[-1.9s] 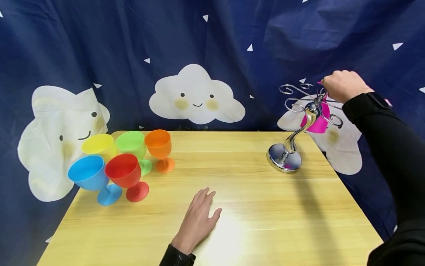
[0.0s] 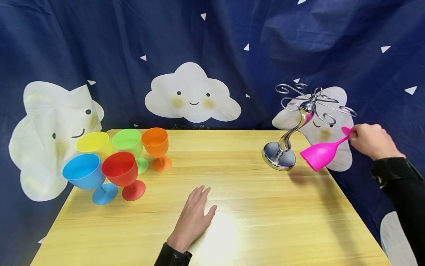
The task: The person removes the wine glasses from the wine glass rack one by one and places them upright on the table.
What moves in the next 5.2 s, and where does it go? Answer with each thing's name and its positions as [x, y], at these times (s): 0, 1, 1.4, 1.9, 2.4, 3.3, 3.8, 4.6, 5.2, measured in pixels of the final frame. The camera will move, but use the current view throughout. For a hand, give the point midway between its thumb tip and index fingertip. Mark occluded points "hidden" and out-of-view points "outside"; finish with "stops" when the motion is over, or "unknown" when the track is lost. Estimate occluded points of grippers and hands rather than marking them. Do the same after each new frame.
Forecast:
pink plastic wine glass: [323, 154] [247, 159] [227, 158] [218, 167] [215, 174] [212, 175] [204, 174] [174, 168] [158, 171]
left hand: [212, 198] [210, 195] [208, 191] [211, 183] [211, 186] [207, 186] [200, 183] [174, 179] [161, 181]
right hand: [357, 136] [277, 165] [250, 170] [229, 182] [217, 191] [215, 192] [219, 197] [251, 193] [258, 196]

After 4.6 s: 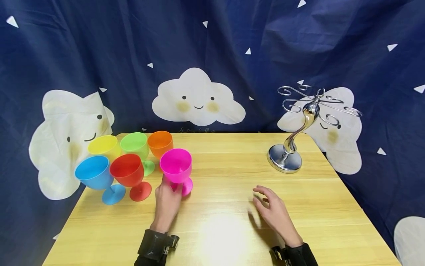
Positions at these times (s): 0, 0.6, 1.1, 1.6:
pink plastic wine glass: [178, 169] [163, 172] stops
left hand: [177, 180] [165, 182] [160, 182] [161, 184]
right hand: [253, 195] [261, 198] stops

